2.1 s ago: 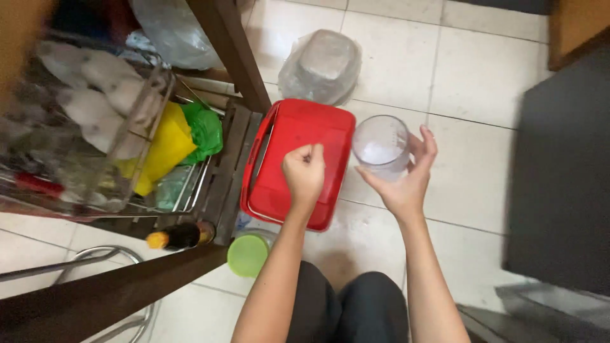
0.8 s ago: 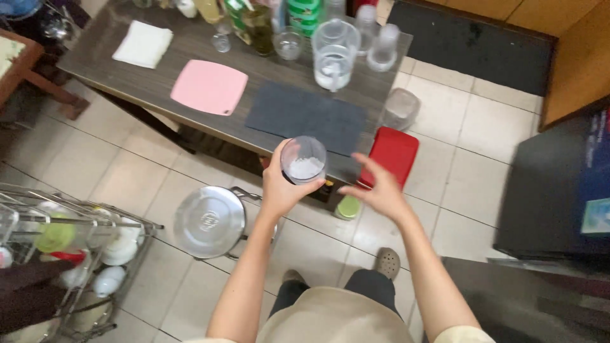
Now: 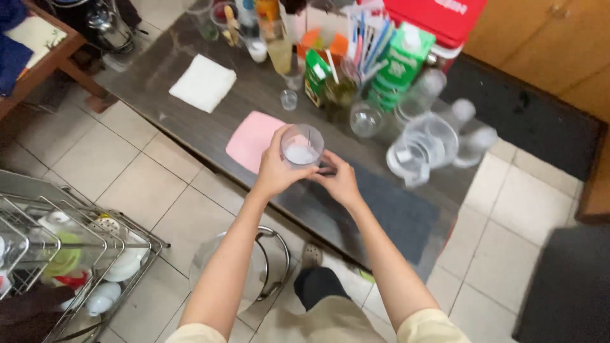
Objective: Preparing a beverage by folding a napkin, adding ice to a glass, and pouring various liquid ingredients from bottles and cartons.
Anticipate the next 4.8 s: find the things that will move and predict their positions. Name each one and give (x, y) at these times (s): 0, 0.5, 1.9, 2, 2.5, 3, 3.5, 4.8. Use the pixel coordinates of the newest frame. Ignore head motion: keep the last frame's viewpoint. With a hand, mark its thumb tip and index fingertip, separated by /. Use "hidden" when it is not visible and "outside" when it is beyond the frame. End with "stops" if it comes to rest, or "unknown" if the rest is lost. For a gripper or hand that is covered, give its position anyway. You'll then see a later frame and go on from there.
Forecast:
clear plastic measuring shaker cup: (301, 148) (277, 113) (285, 116) (284, 116) (279, 120) stops
left hand: (317, 172)/(292, 124) (294, 128)/(267, 92) (277, 137)/(275, 93) (274, 138)/(274, 94) (268, 142)/(275, 96) (267, 142)/(277, 98) (252, 91)/(254, 95) (312, 82)/(324, 61)
right hand: (306, 176)/(318, 149) (291, 141)/(298, 115) (335, 149)/(341, 160) (336, 149)/(342, 154) (320, 136)/(327, 137) (321, 139)/(324, 141) (307, 129)/(307, 130) (318, 119)/(306, 116)

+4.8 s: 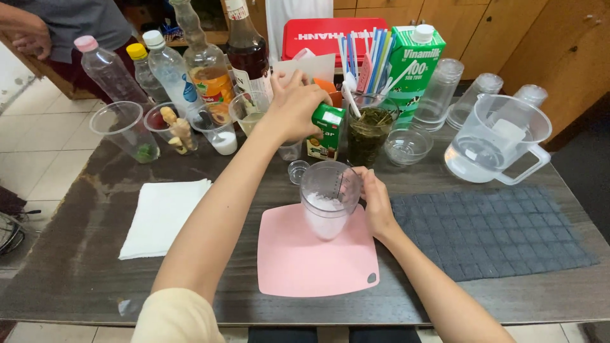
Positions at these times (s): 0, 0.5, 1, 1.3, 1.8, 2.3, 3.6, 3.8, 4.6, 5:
small green Star condensed milk carton: (326, 132) (329, 128) (386, 137) (415, 153) (429, 150) (412, 153) (460, 187) (452, 190) (440, 195) (417, 173)
long metal spoon: hidden hidden hidden hidden hidden hidden (419, 166) (411, 196) (382, 164) (271, 153)
left hand: (321, 139)/(326, 107) (314, 133)/(330, 108) (392, 156)/(398, 102) (452, 150)/(443, 97) (329, 59)/(326, 74) (394, 58)/(383, 44) (442, 229)/(416, 218) (439, 194)/(420, 180) (394, 107)/(390, 120) (229, 120)/(250, 139)
right hand: (373, 170)/(343, 179) (367, 166)/(360, 169) (383, 185)/(410, 139) (406, 167)/(415, 145) (419, 162)/(430, 144) (402, 162)/(413, 145) (471, 202)/(411, 173) (473, 206)/(404, 170) (469, 225)/(407, 186) (418, 184)/(408, 154)

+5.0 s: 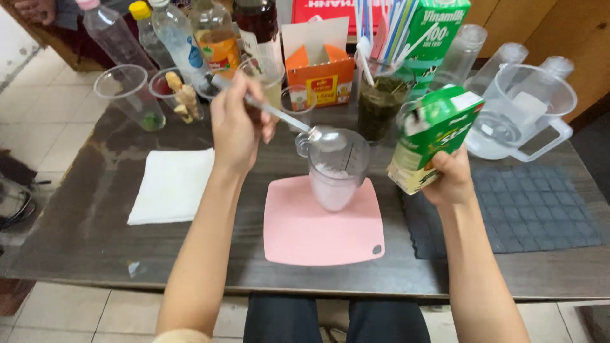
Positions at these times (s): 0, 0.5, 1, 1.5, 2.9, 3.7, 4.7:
small green Star condensed milk carton: (434, 139) (411, 142) (408, 136) (409, 134) (400, 117) (404, 124) (408, 132)
long metal spoon: (281, 114) (294, 133) (296, 137) (294, 134) (297, 137) (297, 136) (289, 135)
left hand: (239, 76)/(260, 99) (259, 104)/(274, 127) (263, 105)/(277, 130) (261, 103)/(276, 127) (267, 106)/(279, 130) (265, 106)/(279, 129) (248, 119)/(272, 135)
right hand: (433, 151)/(424, 121) (411, 160)/(414, 131) (408, 156)/(415, 125) (407, 155)/(418, 122) (396, 142)/(410, 106) (399, 148)/(416, 120) (406, 148)/(411, 126)

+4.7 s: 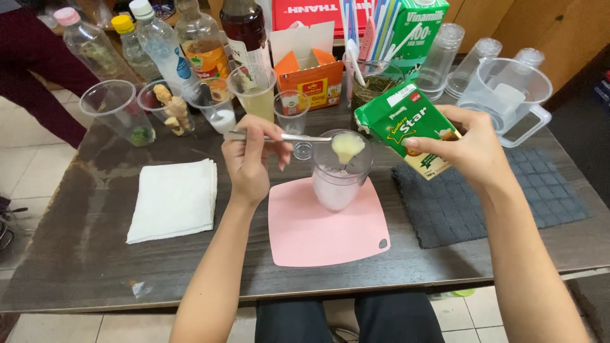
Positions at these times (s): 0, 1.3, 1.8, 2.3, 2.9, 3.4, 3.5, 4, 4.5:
small green Star condensed milk carton: (408, 128) (404, 126) (401, 123) (405, 123) (393, 126) (403, 131) (405, 133) (405, 135) (413, 127)
long metal spoon: (296, 139) (292, 139) (294, 140) (293, 140) (293, 141) (290, 137) (289, 135) (289, 133) (283, 134)
left hand: (256, 127)/(278, 141) (257, 110)/(273, 135) (259, 110)/(275, 135) (260, 109)/(276, 135) (260, 111)/(275, 136) (251, 109)/(270, 133) (246, 110)/(267, 134) (239, 115)/(266, 132) (222, 125)/(259, 137)
right hand: (408, 143)/(410, 122) (402, 149)/(410, 110) (400, 146)/(408, 104) (403, 149)/(412, 107) (389, 151)/(401, 111) (401, 148)/(406, 128) (404, 147)/(409, 138) (398, 154)/(408, 129) (407, 141)/(417, 127)

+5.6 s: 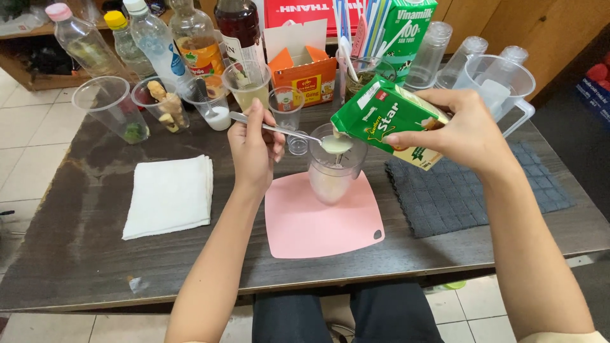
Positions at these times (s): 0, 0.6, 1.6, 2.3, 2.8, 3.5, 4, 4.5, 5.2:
small green Star condensed milk carton: (391, 122) (396, 121) (395, 128) (411, 132) (391, 135) (375, 127) (345, 104) (329, 96) (329, 96)
long metal spoon: (292, 132) (289, 130) (286, 130) (288, 141) (306, 152) (316, 151) (313, 152) (313, 152) (324, 166)
left hand: (256, 101)/(272, 126) (255, 102)/(273, 126) (247, 102)/(266, 124) (263, 131)/(279, 144) (292, 144)/(304, 152) (305, 139)/(318, 146) (296, 137)/(313, 144) (297, 139)/(313, 145) (273, 79)/(289, 89)
right hand: (389, 140)/(394, 119) (392, 140)/(398, 119) (389, 149)/(393, 115) (396, 144)/(405, 117) (368, 149)/(382, 130) (370, 163)/(382, 133) (328, 154)/(352, 132) (329, 130)/(342, 132) (337, 136)/(342, 146)

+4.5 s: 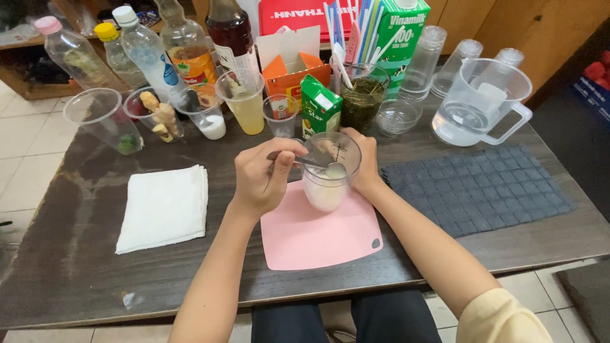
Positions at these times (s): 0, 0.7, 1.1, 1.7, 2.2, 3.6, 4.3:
long metal spoon: (306, 162) (318, 176) stops
left hand: (287, 151)/(305, 156) (263, 90)/(279, 100) (325, 112)/(326, 68) (330, 106)/(323, 64) (153, 112)/(152, 110) (90, 51)/(29, 31) (88, 58)/outside
right hand: (323, 137)/(337, 139) (332, 143)/(338, 154) (331, 145)/(338, 153) (325, 147)/(330, 151) (324, 145)/(337, 155) (317, 137)/(328, 160) (317, 138)/(334, 159)

